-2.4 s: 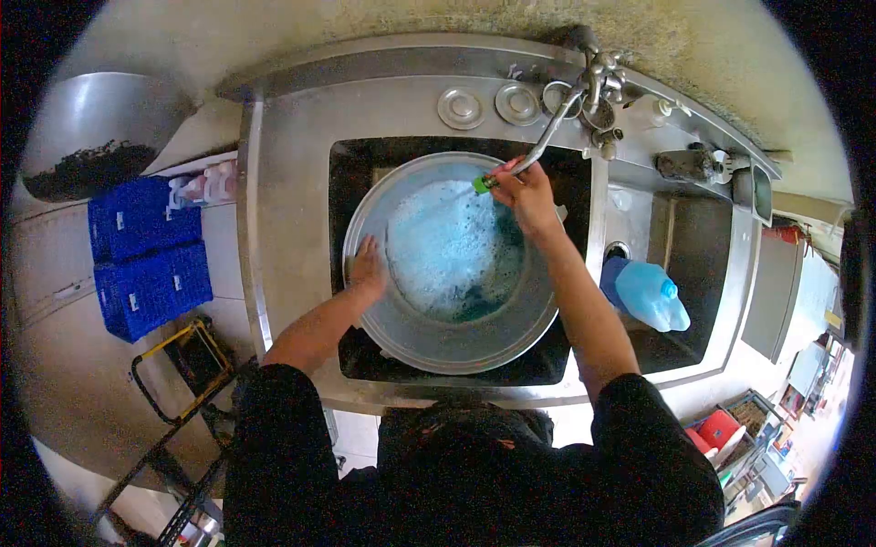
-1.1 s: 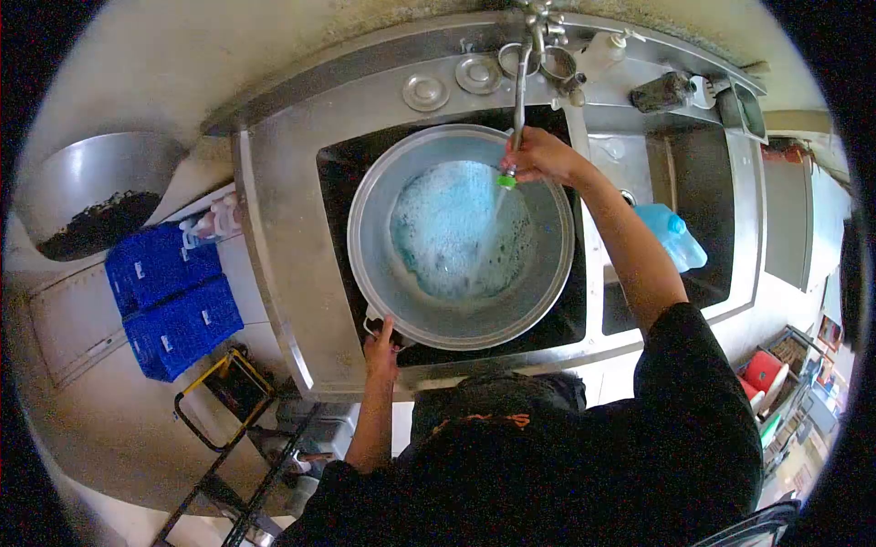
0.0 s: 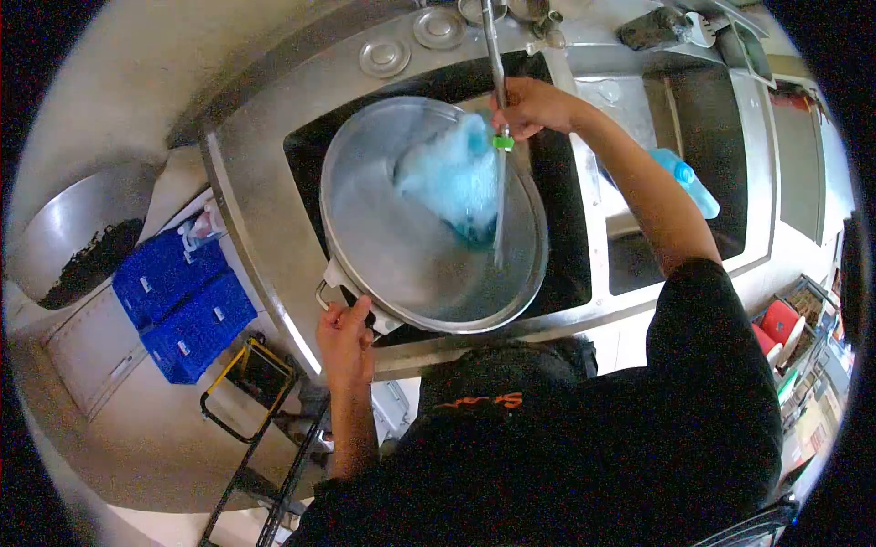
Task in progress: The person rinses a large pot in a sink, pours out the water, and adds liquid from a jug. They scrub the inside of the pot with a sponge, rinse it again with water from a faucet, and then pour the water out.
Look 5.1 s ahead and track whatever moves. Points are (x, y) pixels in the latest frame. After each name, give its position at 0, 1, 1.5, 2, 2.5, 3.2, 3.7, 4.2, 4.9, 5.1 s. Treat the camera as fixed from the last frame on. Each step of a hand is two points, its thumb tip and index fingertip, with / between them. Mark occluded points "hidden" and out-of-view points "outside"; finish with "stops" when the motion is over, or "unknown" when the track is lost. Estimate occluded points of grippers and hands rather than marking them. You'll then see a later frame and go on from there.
large aluminum pot: (433, 216) (418, 231) (390, 228) (416, 249) (415, 245) (420, 230) (414, 218) (429, 207) (446, 211) (457, 222)
flexible faucet spout with green nozzle: (495, 66) (439, 51) (428, 46) (457, 66) (472, 67) (497, 63) (460, 51) (452, 52) (485, 46) (485, 46)
left hand: (367, 300)/(340, 318) (368, 298)/(337, 310) (371, 291)/(339, 302) (367, 283)/(337, 293) (366, 281)/(336, 289) (365, 283)/(334, 295) (366, 289)/(334, 300) (372, 284)/(337, 297) (395, 282)/(363, 285) (487, 297)/(434, 272)
right hand: (500, 121)/(495, 110) (397, 87)/(405, 80) (396, 89)/(401, 81) (441, 108)/(443, 104) (466, 118)/(467, 110) (500, 108)/(503, 102) (422, 85)/(428, 79) (412, 84)/(419, 79) (521, 218)/(539, 193) (514, 234)/(526, 207)

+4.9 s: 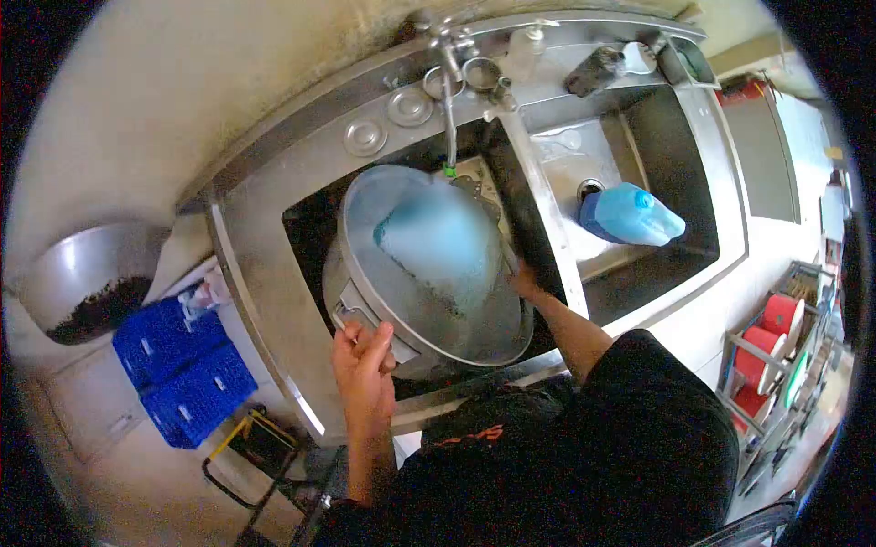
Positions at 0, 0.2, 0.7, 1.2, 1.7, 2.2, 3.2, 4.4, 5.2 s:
large aluminum pot: (427, 269) (425, 276) (393, 303) (371, 348) (424, 279) stops
flexible faucet spout with green nozzle: (449, 120) (449, 120) (449, 120) (449, 120) (449, 120) (449, 120) (443, 117) (437, 138) (455, 126)
left hand: (386, 328)/(359, 332) (456, 322)/(412, 305) (636, 451)/(653, 343) (685, 533)/(701, 437) (449, 465)/(410, 404) (350, 349)/(340, 345) (322, 318)/(312, 322) (439, 361)/(423, 349) (456, 179)/(435, 192)
right hand: (501, 274)/(515, 248) (497, 290)/(506, 264) (436, 343)/(427, 326) (419, 350)/(417, 327) (489, 294)/(496, 271) (495, 293)/(512, 272) (423, 169)/(423, 163) (433, 197)/(431, 190) (447, 172)/(447, 164)

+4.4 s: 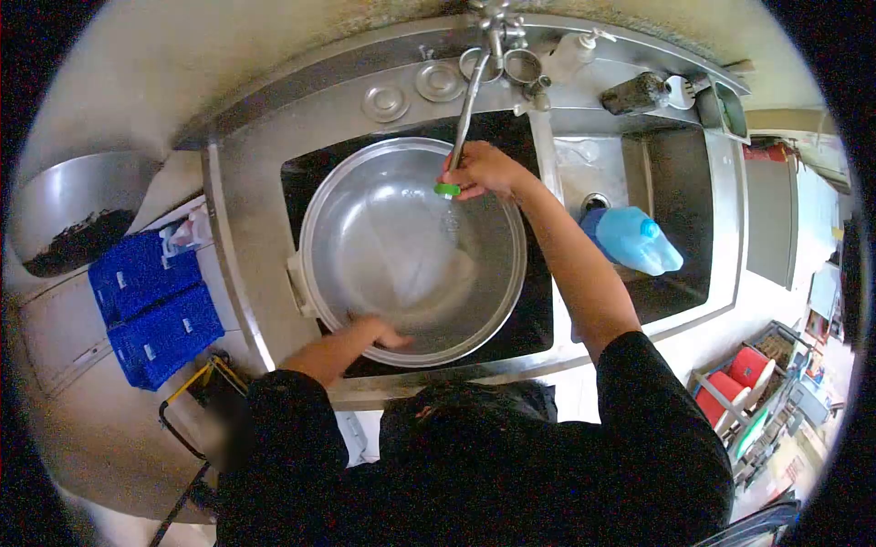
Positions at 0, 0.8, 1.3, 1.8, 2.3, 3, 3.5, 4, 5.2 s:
flexible faucet spout with green nozzle: (464, 120) (480, 111) (486, 112) (481, 114) (484, 114) (482, 110) (491, 112) (494, 113) (458, 110)
left hand: (414, 342)/(399, 327) (468, 163)/(442, 172) (439, 182)/(428, 180) (440, 183)/(443, 186) (427, 172)/(428, 172) (424, 176)/(409, 176) (417, 178)/(404, 177) (497, 209)/(491, 205) (342, 242)/(348, 221)
right hand: (445, 179)/(445, 171) (464, 155)/(465, 147) (467, 160)/(466, 154) (453, 159)/(454, 152) (455, 160)/(457, 153) (449, 151)/(452, 144) (464, 160)/(466, 155) (488, 163)/(489, 157) (413, 150)/(422, 146)

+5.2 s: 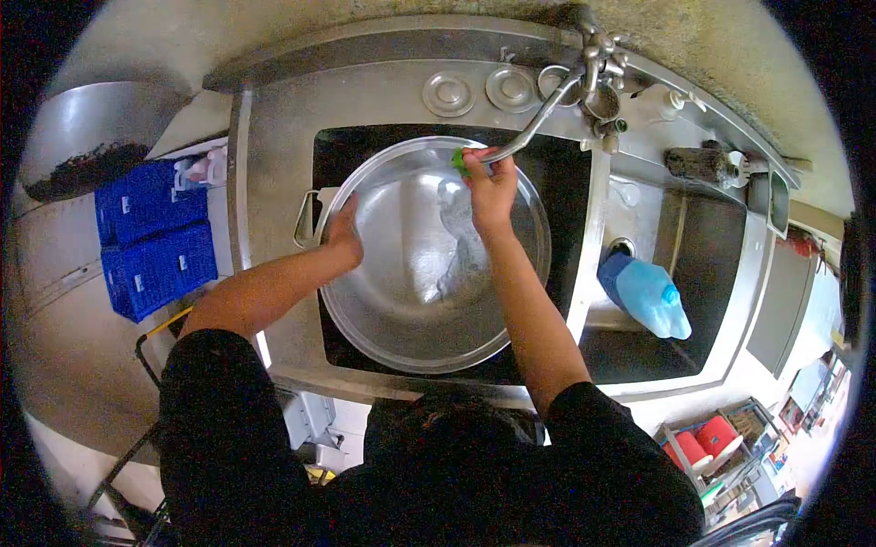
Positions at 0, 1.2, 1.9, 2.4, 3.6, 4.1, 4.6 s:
flexible faucet spout with green nozzle: (530, 130) (546, 132) (538, 137) (544, 142) (549, 145) (528, 133) (530, 116)
left hand: (361, 224)/(372, 204) (530, 192)/(535, 178) (525, 191)/(531, 175) (539, 200)/(545, 186) (515, 320)/(496, 297) (408, 343)/(407, 317) (389, 192)/(403, 162)
right hand: (468, 156)/(478, 155) (497, 189)/(482, 187) (473, 220)/(474, 223) (488, 191)/(475, 185) (537, 189)/(545, 177) (491, 166)/(502, 158) (480, 137)/(493, 134)

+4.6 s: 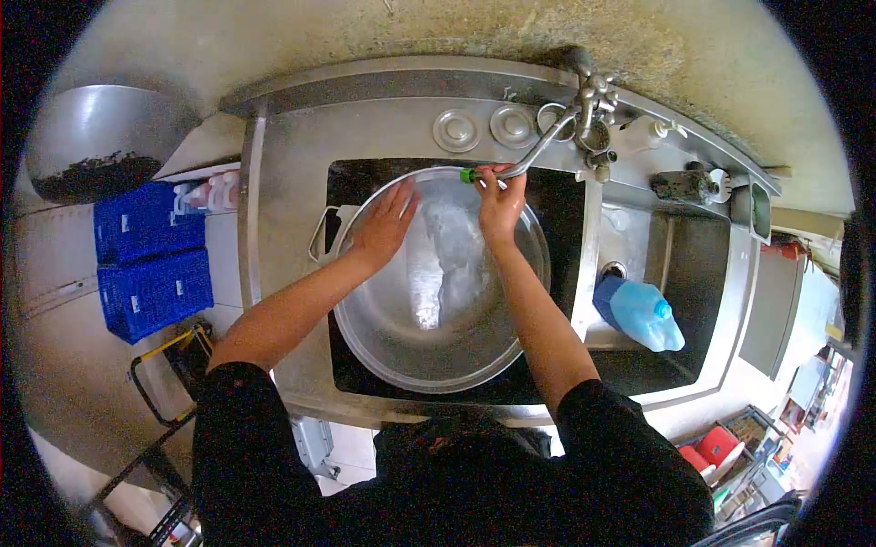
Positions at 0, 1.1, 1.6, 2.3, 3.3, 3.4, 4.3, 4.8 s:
large aluminum pot: (441, 279) (441, 279) (441, 279) (442, 279) (428, 297) (419, 302) (400, 323) (427, 287)
flexible faucet spout with green nozzle: (532, 152) (551, 171) (553, 170) (546, 165) stops
left hand: (400, 222)/(414, 194) (526, 322)/(528, 315) (499, 232)/(496, 239) (354, 238)/(317, 204) (546, 446)/(531, 378) (616, 506)/(606, 407) outside (371, 370)/(356, 331)
right hand: (487, 171)/(498, 169) (534, 214)/(540, 207) (557, 224)/(548, 222) (509, 345)/(535, 335) (471, 348)/(482, 337) (455, 349)/(463, 337) (428, 349)/(438, 325) (479, 341)/(500, 325)

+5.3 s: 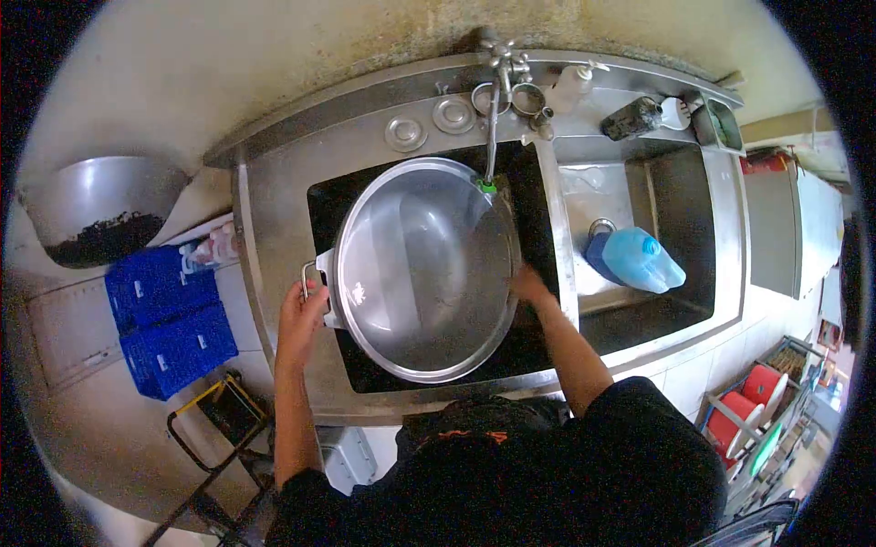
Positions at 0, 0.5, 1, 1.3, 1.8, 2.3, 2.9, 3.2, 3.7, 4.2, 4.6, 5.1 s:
flexible faucet spout with green nozzle: (491, 139) (471, 134) (452, 134) (460, 144) (502, 150) (473, 136) (481, 131) (503, 147) (474, 143) (479, 145) (488, 141) (490, 137)
left hand: (325, 292)/(317, 287) (328, 274)/(313, 273) (334, 270)/(301, 249) (386, 348)/(375, 300) (520, 315)/(498, 297) (485, 300)/(480, 289) (422, 248)/(420, 242) (446, 328)/(442, 316) (389, 356)/(379, 335) (399, 255)/(399, 255) (464, 196)/(462, 209) (442, 190)/(437, 183)
right hand: (498, 272)/(509, 260) (441, 168)/(450, 155) (419, 159)/(428, 152) (439, 175)/(447, 167) (507, 185)/(509, 172) (439, 162)/(449, 155) (456, 168)/(462, 161) (498, 180)/(510, 169) (444, 177)/(452, 170) (459, 181)/(461, 176) (482, 201)/(475, 198) (485, 196)/(506, 178)

